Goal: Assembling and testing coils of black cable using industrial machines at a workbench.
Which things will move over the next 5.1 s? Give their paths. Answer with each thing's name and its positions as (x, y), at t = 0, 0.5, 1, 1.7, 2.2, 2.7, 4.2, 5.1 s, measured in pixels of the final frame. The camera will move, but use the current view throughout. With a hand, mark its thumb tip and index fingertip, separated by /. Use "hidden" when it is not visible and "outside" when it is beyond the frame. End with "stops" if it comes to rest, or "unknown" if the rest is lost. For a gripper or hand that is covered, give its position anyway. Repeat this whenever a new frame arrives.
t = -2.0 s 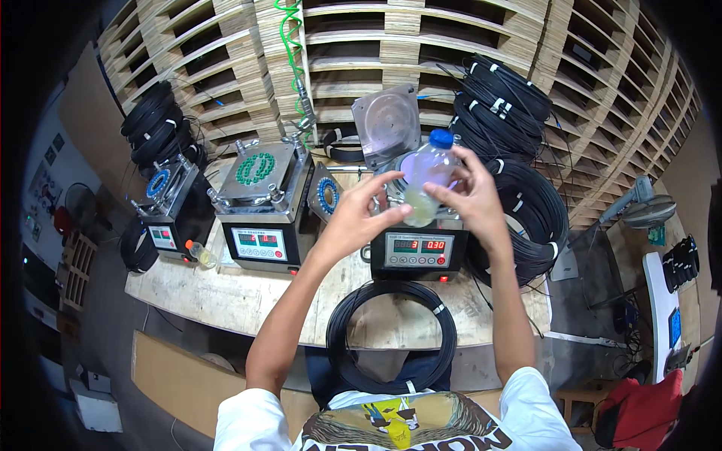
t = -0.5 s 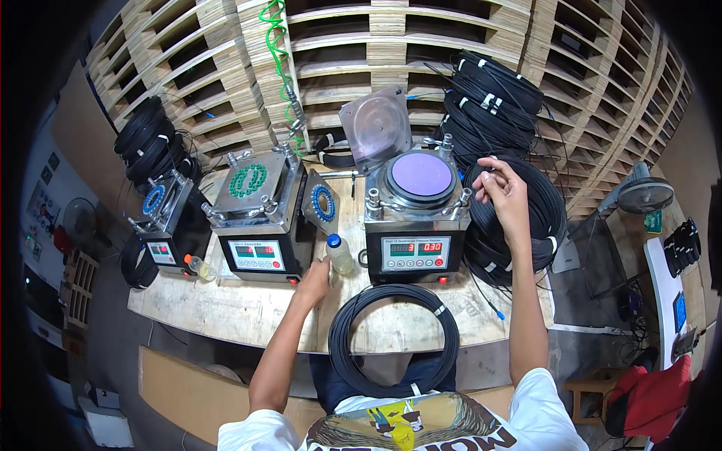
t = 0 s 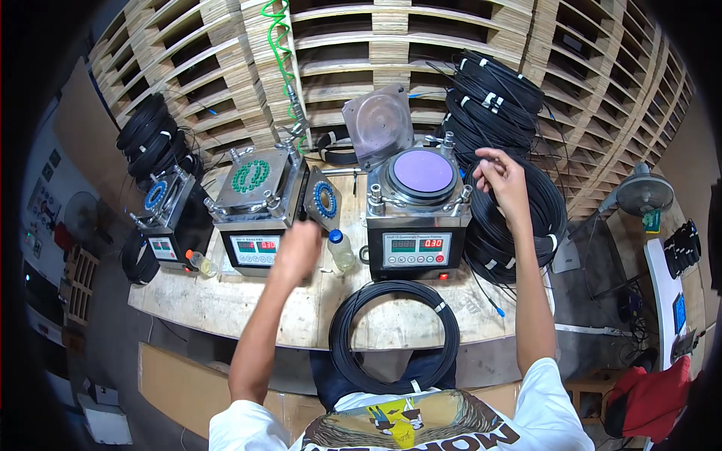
square metal fixture plate with green sockets: (379, 124) (379, 128) (407, 126) (424, 157) (420, 165) stops
coil of black cable with blue connectors: (394, 337) (394, 337) (394, 337) (394, 337) (394, 337) (394, 337) (396, 338) (245, 272)
left hand: (313, 237)/(313, 244) (376, 159)/(369, 158) (399, 161)/(388, 142) (387, 158)/(377, 140) (386, 167)/(374, 147) (385, 171)/(375, 154) (372, 301)/(367, 287) (226, 240)/(200, 210)
right hand: (482, 163)/(476, 154) (358, 94)/(367, 104) (418, 91)/(429, 101) (455, 157)/(456, 142) (451, 169)/(454, 153) (451, 172)/(454, 158) (425, 304)/(430, 286) (263, 226)/(276, 188)

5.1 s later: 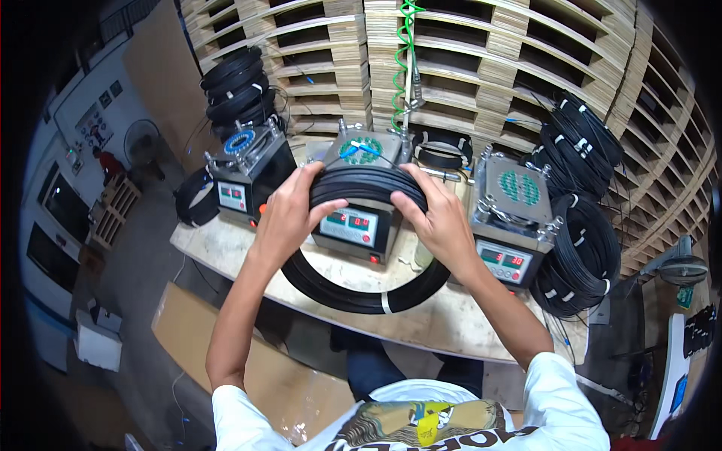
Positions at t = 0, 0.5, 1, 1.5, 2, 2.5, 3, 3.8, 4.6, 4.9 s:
coil of black cable with blue connectors: (364, 239) (340, 176) (344, 186) (345, 193) (333, 177) (348, 187) (354, 194) (353, 194) (355, 198) (356, 198)
left hand: (342, 202)/(321, 164) (326, 144)/(324, 131) (332, 137)/(338, 136) (332, 131)/(339, 131) (325, 106)/(335, 107) (359, 123)/(361, 123) (356, 134)/(359, 132) (354, 132)/(357, 129) (357, 132)/(361, 133) (365, 135)/(367, 135)
right hand: (393, 200)/(408, 168) (374, 140)/(384, 134) (401, 151)/(399, 150) (394, 147)/(392, 143) (394, 113)/(395, 107) (384, 133)/(385, 130) (392, 145)/(391, 144) (386, 149)/(386, 142) (390, 150)/(387, 145) (392, 146)/(387, 143)

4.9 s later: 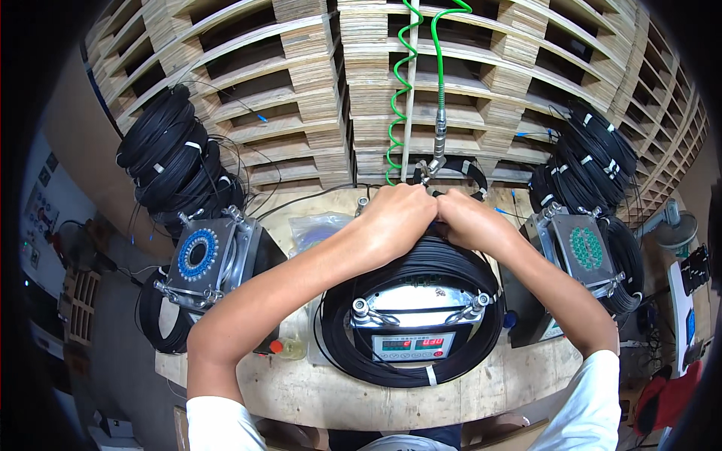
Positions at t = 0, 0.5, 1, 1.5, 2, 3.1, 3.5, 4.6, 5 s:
left hand: (406, 221)/(408, 218) (396, 220)/(399, 215) (404, 220)/(408, 215) (422, 200)/(408, 202) (427, 203)/(427, 206) (435, 214)/(447, 208) (425, 210)/(446, 207) (377, 176)/(395, 184) (353, 184)/(353, 179)
right hand: (441, 226)/(432, 221) (436, 231)/(426, 220) (436, 235)/(433, 221) (458, 214)/(443, 215) (428, 192)/(420, 191) (464, 183)/(455, 194) (465, 183)/(460, 200) (453, 219)/(468, 173) (453, 218)/(470, 173)

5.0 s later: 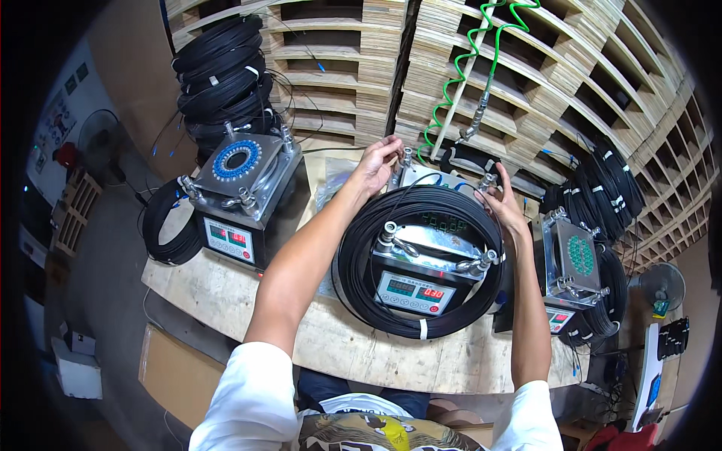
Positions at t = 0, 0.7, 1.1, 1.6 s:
left hand: (398, 143)/(399, 139) (391, 139)/(396, 147) (396, 138)/(403, 150) (404, 159)/(405, 151)
right hand: (476, 195)/(499, 165) (480, 194)/(499, 171) (480, 194)/(499, 171) (502, 197)/(513, 181)

